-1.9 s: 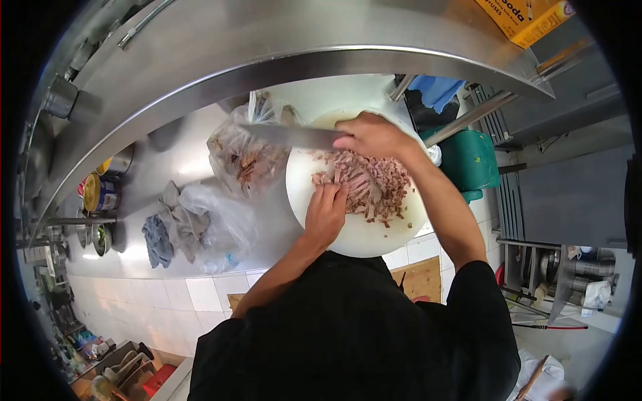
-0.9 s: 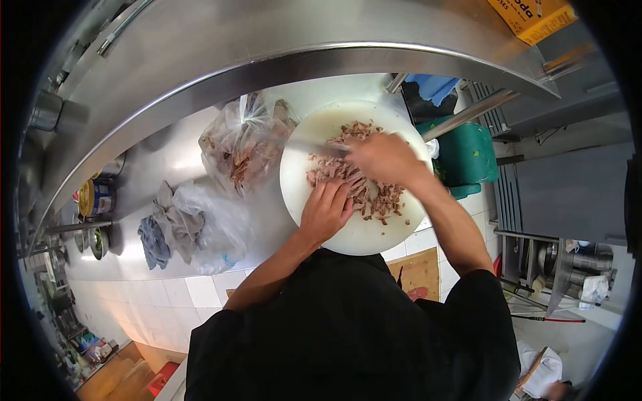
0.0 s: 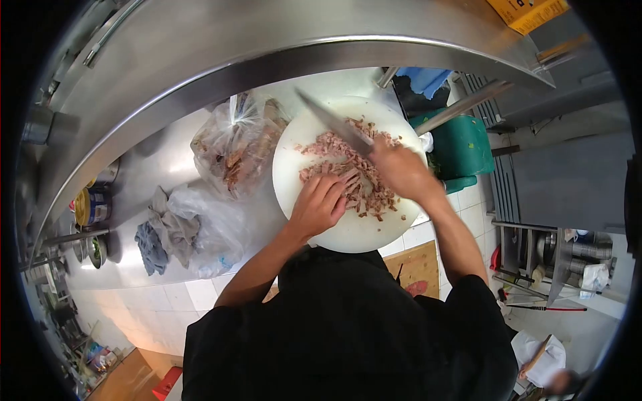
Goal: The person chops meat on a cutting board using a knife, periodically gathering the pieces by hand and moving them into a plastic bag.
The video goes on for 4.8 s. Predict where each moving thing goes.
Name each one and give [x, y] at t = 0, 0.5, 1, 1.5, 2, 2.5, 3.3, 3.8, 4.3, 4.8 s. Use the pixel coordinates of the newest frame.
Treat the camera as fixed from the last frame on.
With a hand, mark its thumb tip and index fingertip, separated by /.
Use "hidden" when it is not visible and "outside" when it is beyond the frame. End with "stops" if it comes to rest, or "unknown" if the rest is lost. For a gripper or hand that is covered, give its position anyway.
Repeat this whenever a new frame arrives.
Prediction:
large chef's knife: [343, 130] [343, 149] [345, 138] [335, 126] [386, 148] [371, 156] [366, 157] [357, 138] [324, 145] [319, 149]
right hand: [375, 158]/[382, 150] [372, 174]/[379, 167] [377, 163]/[385, 160] [370, 153]/[378, 145] [405, 185]/[410, 178] [390, 196]/[399, 193] [383, 192]/[393, 188] [384, 175]/[391, 171] [358, 174]/[361, 167] [352, 169]/[357, 161]

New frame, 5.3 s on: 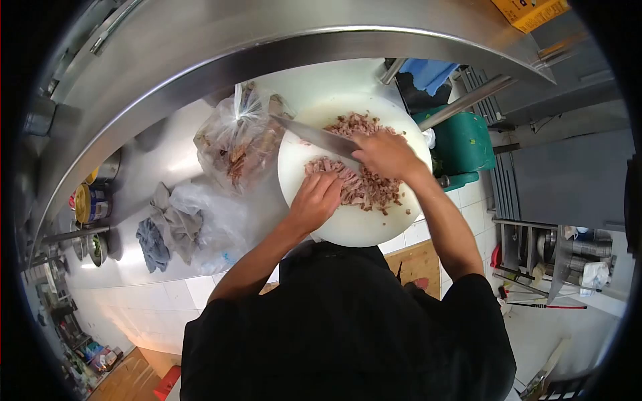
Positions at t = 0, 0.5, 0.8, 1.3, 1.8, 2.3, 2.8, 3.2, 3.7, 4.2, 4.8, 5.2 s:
large chef's knife: [326, 140] [317, 137] [308, 151] [308, 146] [325, 129] [342, 145] [343, 132] [345, 144] [395, 172] [372, 167] [363, 159] [362, 165]
pile of chopped meat: [357, 166] [357, 165] [358, 164] [358, 166] [358, 165] [357, 162] [355, 164] [358, 162] [363, 160] stops
right hand: [355, 154]/[357, 141] [352, 149]/[360, 139] [341, 160]/[348, 151] [343, 151]/[343, 140] [356, 139]/[361, 130] [375, 169]/[380, 162] [380, 161]/[389, 154] [374, 165]/[378, 156] [408, 217]/[416, 213] [387, 210]/[392, 202] [377, 190]/[386, 186] [383, 200]/[389, 192]

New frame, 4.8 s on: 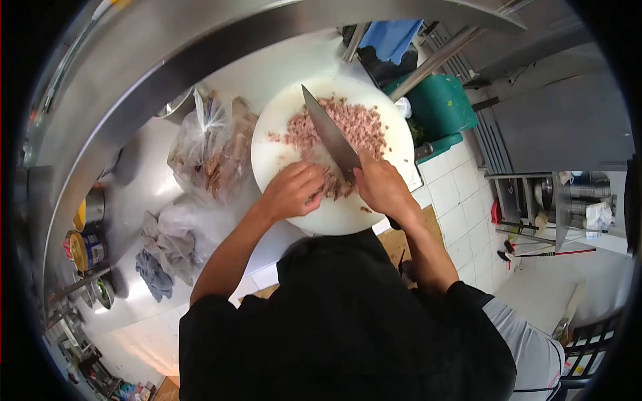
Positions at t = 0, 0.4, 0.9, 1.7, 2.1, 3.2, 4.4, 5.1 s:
large chef's knife: [336, 143] [337, 149] [329, 137] [333, 147] [371, 127] [301, 142] [280, 151] [334, 150]
left hand: [316, 194]/[322, 183] [316, 193]/[322, 182] [314, 194]/[316, 184] [311, 204]/[308, 193] [315, 192]/[271, 154] [312, 203]/[313, 190] [318, 210]/[314, 201] [319, 207]/[318, 197]
right hand: [357, 172]/[366, 166] [366, 181]/[370, 172] [360, 170]/[366, 162] [368, 182]/[375, 174] [395, 158]/[398, 152] [344, 165]/[342, 156] [317, 157]/[315, 148] [370, 199]/[372, 188]

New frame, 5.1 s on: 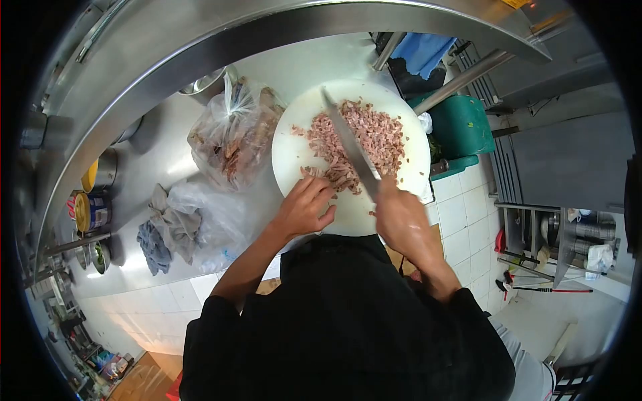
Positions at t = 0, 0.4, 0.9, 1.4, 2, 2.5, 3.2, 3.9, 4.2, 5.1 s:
large chef's knife: [355, 151] [330, 124] [316, 138] [333, 132] [344, 146] [320, 153] [387, 154] [318, 148] [311, 154] [314, 157]
left hand: [331, 205]/[332, 195] [323, 199]/[328, 193] [318, 198]/[323, 191] [318, 198]/[321, 192] [333, 208]/[330, 204] [311, 221]/[309, 214] [333, 197]/[325, 172] [313, 194]/[316, 189] [308, 198]/[311, 194] [267, 214]/[267, 212]
right hand: [383, 203]/[387, 193] [367, 165]/[367, 151] [345, 158]/[352, 148] [364, 160]/[366, 148] [382, 185]/[381, 174] [353, 185]/[359, 175] [407, 187]/[412, 180] [354, 180]/[357, 171] [343, 181]/[346, 170] [349, 174]/[351, 165]

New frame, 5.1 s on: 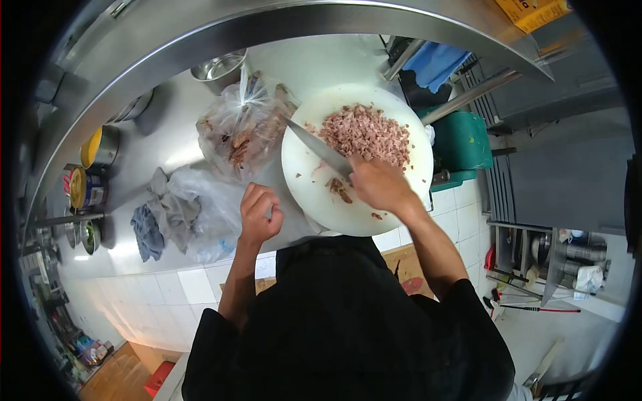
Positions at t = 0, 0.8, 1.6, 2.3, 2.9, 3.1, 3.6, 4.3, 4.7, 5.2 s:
large chef's knife: [326, 153] [361, 129] [404, 133] [447, 153] [467, 166] [460, 168] [372, 165] [327, 189] [320, 167] [338, 179]
grey cloth rag: [173, 211] [173, 208] [158, 229] [128, 194] [137, 190] [121, 207] [143, 227] stops
left hand: [272, 206]/[274, 203] [176, 214]/[166, 201] [153, 227]/[153, 209] [113, 204]/[110, 192] [113, 196]/[118, 178] [94, 205]/[95, 200] [148, 216]/[128, 211] [115, 251]/[129, 247] [132, 239]/[132, 236] [142, 227]/[137, 226]
right hand: [358, 173]/[360, 165] [379, 156]/[381, 150] [420, 162]/[419, 164] [454, 180]/[453, 183] [468, 195]/[467, 198] [463, 195]/[463, 199] [400, 200]/[406, 195] [363, 193]/[365, 188] [358, 178]/[355, 170] [380, 190]/[379, 182]

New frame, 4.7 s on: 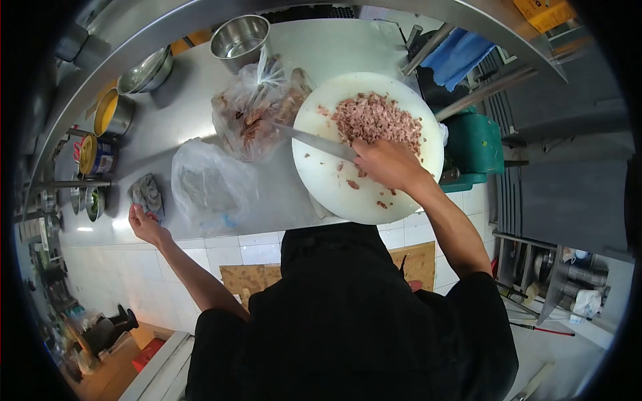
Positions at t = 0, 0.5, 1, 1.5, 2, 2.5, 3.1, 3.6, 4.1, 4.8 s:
large chef's knife: [329, 147] [346, 160] [375, 202] [436, 113] [439, 177] [437, 158] [448, 159] [448, 148] [421, 110] [398, 114]
knotted clear bag of meat: [259, 110] [259, 110] [259, 110] [259, 110] [259, 110] [261, 101] [316, 70] [331, 60] stops
empty translucent plastic bag: [214, 185] [214, 185] [214, 185] [214, 185] [214, 185] [214, 185] [214, 185] [214, 185] [239, 162] [250, 161]
left hand: [134, 205]/[135, 203] [146, 195]/[142, 193] [149, 187]/[144, 186] [335, 186]/[322, 146] [270, 161]/[257, 137] [248, 100]/[220, 97] [309, 56]/[279, 49] [214, 93]/[217, 94] [280, 174]/[259, 153] [254, 144]/[255, 140]
right hand: [366, 161]/[364, 154] [387, 175]/[388, 168] [412, 211]/[416, 201] [454, 150]/[454, 138] [430, 219]/[435, 199] [432, 199]/[438, 181] [441, 202]/[446, 182] [444, 192]/[451, 171] [439, 155]/[438, 142] [439, 152]/[424, 130]

